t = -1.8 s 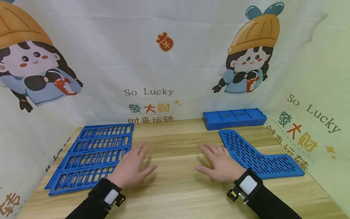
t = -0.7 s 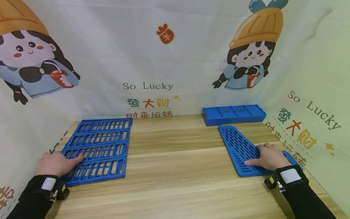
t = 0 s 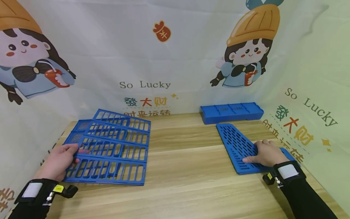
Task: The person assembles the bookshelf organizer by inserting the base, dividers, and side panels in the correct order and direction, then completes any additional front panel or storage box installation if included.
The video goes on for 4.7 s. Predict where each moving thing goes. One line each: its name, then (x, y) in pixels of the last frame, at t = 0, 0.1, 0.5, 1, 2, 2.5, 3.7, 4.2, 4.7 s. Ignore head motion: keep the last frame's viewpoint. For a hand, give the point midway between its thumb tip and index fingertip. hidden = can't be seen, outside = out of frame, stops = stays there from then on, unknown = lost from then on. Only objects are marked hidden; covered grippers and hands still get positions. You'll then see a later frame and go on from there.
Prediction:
blue slotted base panel: (114, 148) (121, 150) (155, 156) (166, 157) (167, 160) stops
blue L-shaped perforated divider: (243, 150) (243, 150) (243, 150) (243, 150) (233, 139) (213, 110) (204, 109) (204, 111) (198, 110)
left hand: (81, 142) (90, 142) (125, 158) (135, 162) (151, 161) (152, 165) stops
right hand: (240, 149) (240, 149) (241, 149) (242, 151) (231, 136) (214, 112) (209, 116) (208, 114) (203, 116)

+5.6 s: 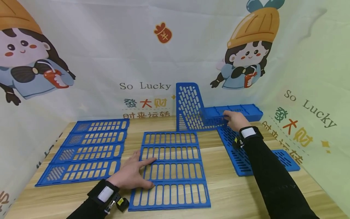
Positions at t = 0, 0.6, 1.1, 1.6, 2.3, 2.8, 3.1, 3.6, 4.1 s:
blue L-shaped perforated divider: (193, 112) (164, 115) (156, 116) stops
blue L-shaped perforated divider: (241, 153) (241, 153) (241, 153) (241, 153) (246, 152) (245, 153) (243, 153) (244, 150) (226, 139)
right hand: (217, 117) (193, 120) (185, 119) (206, 124) (234, 149) (233, 150) (236, 148) (239, 144) (227, 128)

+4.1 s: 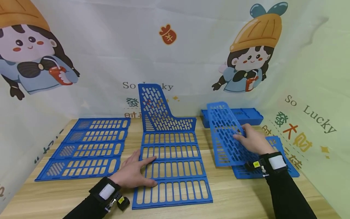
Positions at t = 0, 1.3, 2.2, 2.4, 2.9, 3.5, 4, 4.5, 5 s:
blue L-shaped perforated divider: (230, 139) (214, 123) (206, 124) (205, 123) (204, 124) (206, 124) (195, 124) (180, 126) (171, 124)
right hand: (228, 130) (216, 122) (210, 127) (210, 125) (211, 129) (220, 129) (218, 131) (204, 132) (203, 135)

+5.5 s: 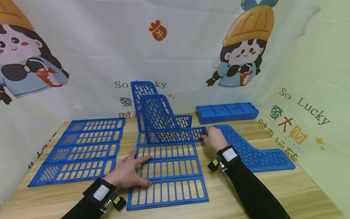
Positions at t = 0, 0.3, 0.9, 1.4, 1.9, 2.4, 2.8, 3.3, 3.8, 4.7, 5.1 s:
blue slotted base panel: (166, 162) (166, 162) (166, 162) (167, 160) (166, 156) stops
blue L-shaped perforated divider: (162, 124) (156, 126) (155, 125) (150, 125) (149, 117) stops
blue L-shaped perforated divider: (244, 151) (244, 151) (244, 151) (244, 151) (238, 150) (239, 149) (241, 146) (227, 126) (212, 124) (198, 131) (190, 130)
left hand: (150, 165) (150, 165) (151, 163) (151, 164) (150, 161) (150, 159) (150, 159) (150, 159) (150, 159) (137, 157) (137, 157)
right hand: (196, 136) (191, 137) (191, 135) (189, 136) (232, 144) (234, 147) (235, 141) (224, 126) (211, 126) (222, 137) (217, 138)

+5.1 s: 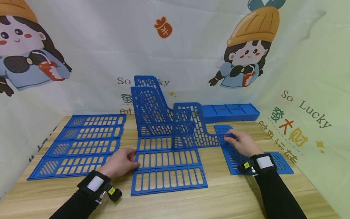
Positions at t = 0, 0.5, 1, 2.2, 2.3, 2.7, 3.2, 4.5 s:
blue L-shaped perforated divider: (192, 129) (170, 131) (158, 131) (153, 128) stops
blue L-shaped perforated divider: (238, 154) (238, 154) (238, 154) (242, 151) (242, 150) (241, 150) (239, 149) (225, 137)
left hand: (138, 154) (139, 154) (139, 155) (138, 143) (137, 146) (136, 160) stops
right hand: (217, 138) (200, 138) (197, 142) (238, 152) (238, 152) (239, 153) (235, 148) (220, 143)

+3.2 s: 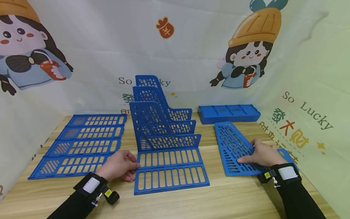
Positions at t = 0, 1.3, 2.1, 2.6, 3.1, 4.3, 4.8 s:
blue L-shaped perforated divider: (240, 150) (226, 138) (213, 144) (186, 148) (157, 149) (153, 137) (153, 137)
blue L-shaped perforated divider: hidden (238, 159) (238, 159) (238, 159) (238, 159) (237, 154) (230, 146)
left hand: (137, 159) (137, 160) (138, 169) (136, 169) (136, 169) (141, 160) (140, 160)
right hand: (235, 149) (221, 143) (216, 151) (196, 154) (173, 155) (235, 157) (227, 153)

